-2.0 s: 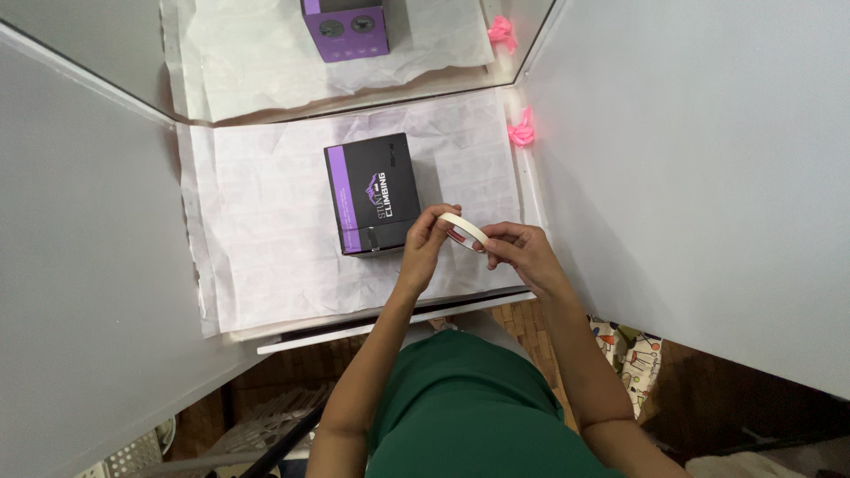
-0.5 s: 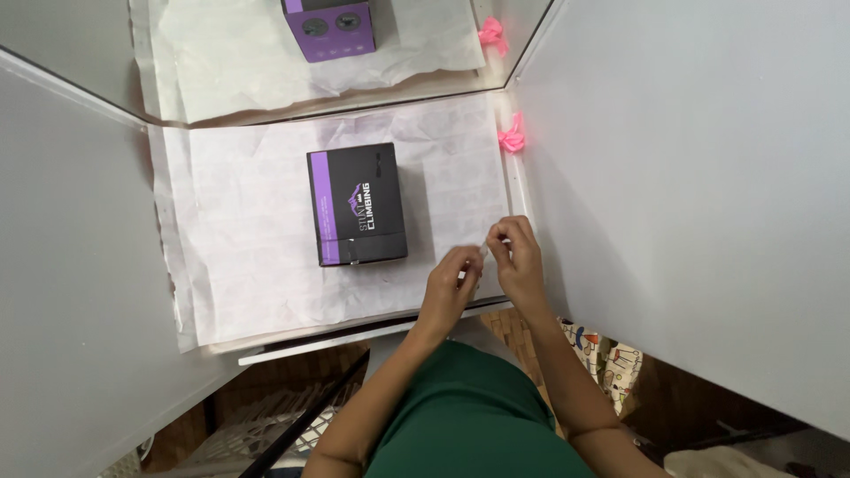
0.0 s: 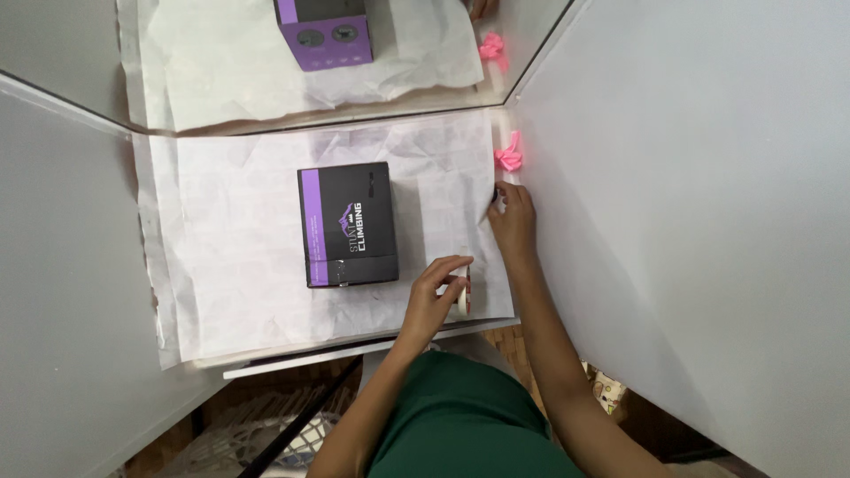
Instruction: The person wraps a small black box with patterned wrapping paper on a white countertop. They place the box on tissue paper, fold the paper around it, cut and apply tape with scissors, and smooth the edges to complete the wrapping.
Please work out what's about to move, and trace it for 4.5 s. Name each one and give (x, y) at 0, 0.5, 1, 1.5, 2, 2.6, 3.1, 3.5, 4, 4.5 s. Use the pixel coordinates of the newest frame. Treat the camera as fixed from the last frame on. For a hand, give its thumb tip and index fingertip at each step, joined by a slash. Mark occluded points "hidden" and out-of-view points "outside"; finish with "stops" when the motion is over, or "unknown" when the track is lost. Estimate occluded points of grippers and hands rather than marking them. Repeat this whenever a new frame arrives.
white tape roll: (465, 292) (468, 288) (453, 290) (444, 289) (447, 302) (446, 312) (462, 287) (464, 283) (463, 285) (485, 262)
black-handled scissors: (495, 195) (494, 185) (501, 183) (534, 209) (509, 304) (507, 308) (538, 269) (526, 246) (517, 248) (520, 241)
pink ribbon bow: (509, 154) (509, 154) (509, 154) (531, 175) (511, 178) stops
small piece of white tape: hidden hidden hidden hidden hidden hidden (466, 248) (465, 245) (462, 246) (471, 226)
left hand: (465, 279)/(470, 259) (468, 278)/(474, 255) (458, 282)/(466, 259) (449, 281)/(455, 258) (450, 293)/(460, 268) (455, 303)/(469, 280) (467, 289)/(469, 248) (465, 287)/(464, 243) (463, 288)/(461, 243) (481, 271)/(466, 221)
right hand: (493, 205)/(498, 183) (490, 192)/(493, 174) (494, 187)/(502, 174) (540, 236)/(541, 209) (510, 341)/(504, 308) (514, 341)/(501, 314) (520, 287)/(541, 264) (522, 273)/(537, 239) (520, 257)/(516, 247) (477, 283)/(484, 270)

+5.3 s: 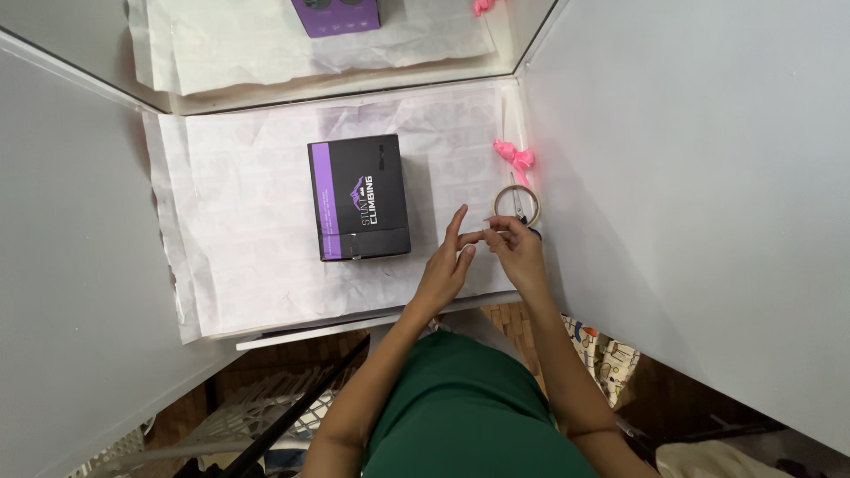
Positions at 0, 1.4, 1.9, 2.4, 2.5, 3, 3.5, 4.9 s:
red and white patterned wrapping paper: (303, 212) (304, 216) (296, 218) (284, 219) (285, 219) (288, 228) (298, 228) (291, 216)
small piece of white tape: (485, 232) (544, 179) (529, 173) (485, 170) (484, 170) (450, 174) (398, 176) (374, 195)
left hand: (473, 247)/(462, 207) (483, 285)/(506, 258) (468, 298)/(474, 282) (346, 244)/(320, 220) (357, 245)/(329, 220) (380, 258)/(339, 220) (387, 257)/(349, 218) (388, 221)/(340, 176)
right hand: (488, 231)/(488, 222) (525, 211)/(547, 177) (492, 209)/(528, 174) (454, 216)/(484, 170) (453, 217)/(483, 171) (424, 227)/(450, 174) (394, 232)/(400, 172) (373, 199)/(382, 170)

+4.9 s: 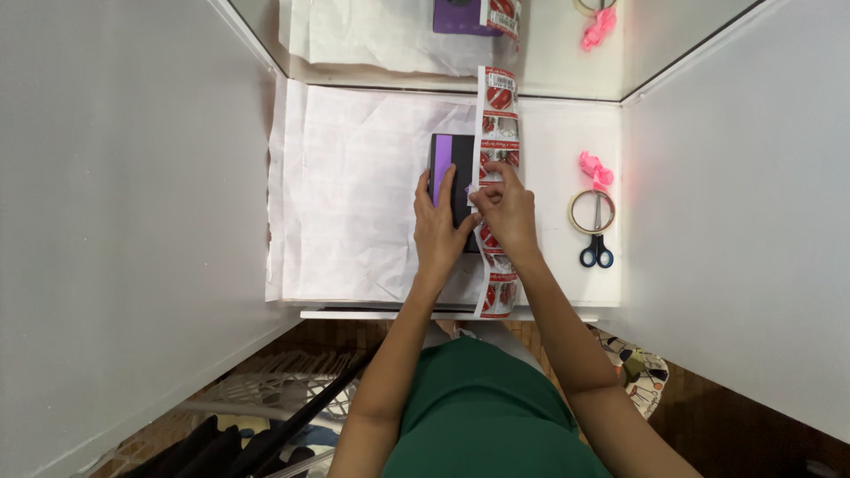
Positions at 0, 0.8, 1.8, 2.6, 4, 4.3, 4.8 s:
black and purple box: (470, 193) (469, 193) (466, 192) (468, 193) (464, 197) (457, 197) (451, 180)
left hand: (482, 219)/(450, 167) (482, 218)/(448, 169) (478, 217)/(464, 181) (478, 220)/(469, 179) (460, 208)/(449, 166) (349, 213)/(326, 186) (314, 229)/(274, 211)
right hand: (472, 195)/(485, 169) (472, 194)/(485, 176) (472, 189)/(490, 184) (472, 194)/(497, 193) (472, 308)/(479, 297) (532, 274)/(526, 268) (425, 227)/(428, 191)

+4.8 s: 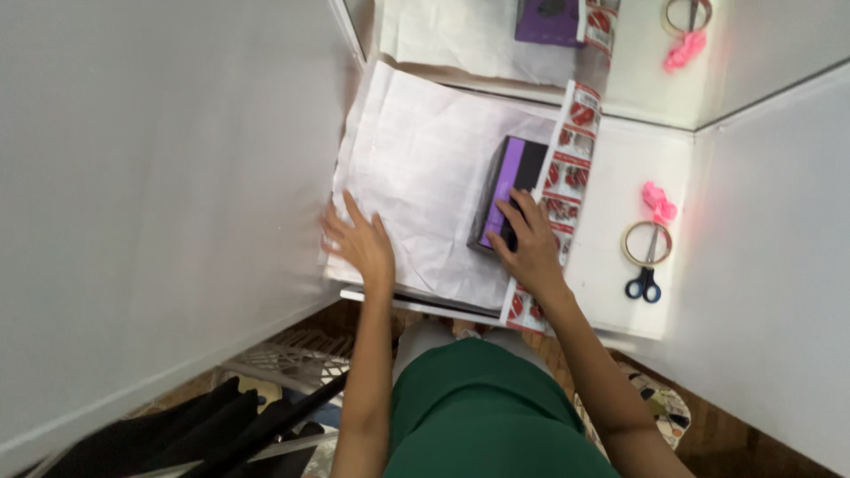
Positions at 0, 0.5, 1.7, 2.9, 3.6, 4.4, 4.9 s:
red and white patterned wrapping paper: (452, 193) (451, 193) (538, 216) (558, 211) (543, 217) (557, 227) (589, 217)
left hand: (377, 218)/(346, 195) (356, 257)/(334, 258) (520, 215)/(510, 174) (521, 190)/(529, 161) (560, 238)/(566, 200) (563, 244)/(573, 214) (635, 315)/(655, 294)
right hand: (489, 236)/(501, 202) (487, 233)/(499, 194) (568, 211)/(568, 202) (574, 234)/(573, 235) (553, 236)/(551, 241) (551, 241)/(545, 241) (610, 250)/(621, 235)

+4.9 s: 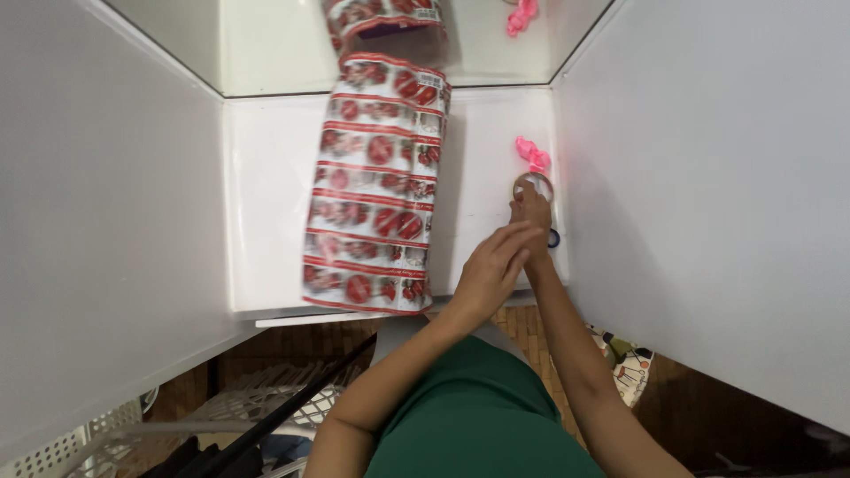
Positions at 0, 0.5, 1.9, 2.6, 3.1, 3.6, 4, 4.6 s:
white tape roll: (533, 191) (509, 210) (493, 251) (475, 259) (483, 254) (482, 267) (476, 265) (475, 246)
black-handled scissors: (550, 232) (550, 232) (547, 210) (536, 267) (549, 233) (535, 211) (550, 222) (549, 250)
small piece of white tape: hidden hidden hidden hidden (486, 201) (476, 206) (467, 205) (472, 193)
left hand: (525, 256)/(536, 230) (510, 237)/(510, 211) (497, 239)/(507, 213) (482, 249)/(494, 223) (487, 247)/(491, 200) (488, 250)/(484, 227) (481, 240)/(479, 233) (483, 219)/(484, 217)
right hand: (514, 199)/(519, 182) (521, 220)/(524, 195) (544, 231)/(555, 199) (517, 300)/(515, 277) (511, 257)/(520, 243) (498, 229)/(507, 219) (505, 250)/(522, 218) (522, 291)/(526, 264)

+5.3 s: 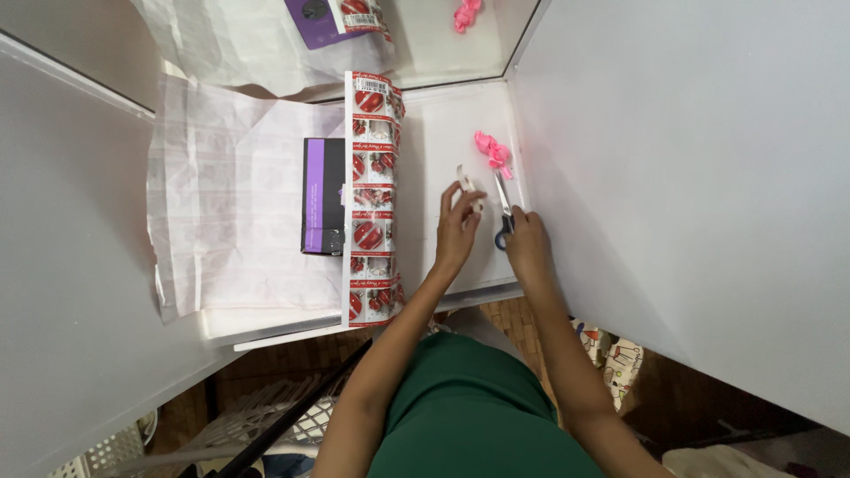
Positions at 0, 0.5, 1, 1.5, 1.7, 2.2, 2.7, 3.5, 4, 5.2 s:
black-handled scissors: (507, 216) (490, 210) stops
small piece of white tape: (461, 174) (474, 182) (471, 183) (453, 192) (457, 194) (459, 190) (458, 192) (465, 196) (463, 196) (462, 206)
small piece of white tape: hidden (495, 214) (487, 211) (487, 207) (487, 209) (483, 213) (482, 213) (495, 196) (486, 193) (482, 197)
left hand: (478, 213)/(484, 195) (480, 210)/(489, 209) (480, 208)/(486, 203) (478, 227)/(476, 199) (468, 221)/(472, 209) (473, 212)/(475, 211) (476, 216)/(477, 211) (469, 217)/(459, 192) (472, 219)/(457, 193) (463, 224)/(459, 203)
right hand: (505, 237)/(515, 208) (512, 204)/(506, 199) (492, 215)/(494, 205) (498, 207)/(496, 201) (497, 209)/(494, 202) (493, 209)/(492, 205) (488, 213)/(490, 207) (505, 200)/(497, 194) (485, 213)/(479, 210) (476, 217)/(478, 213)

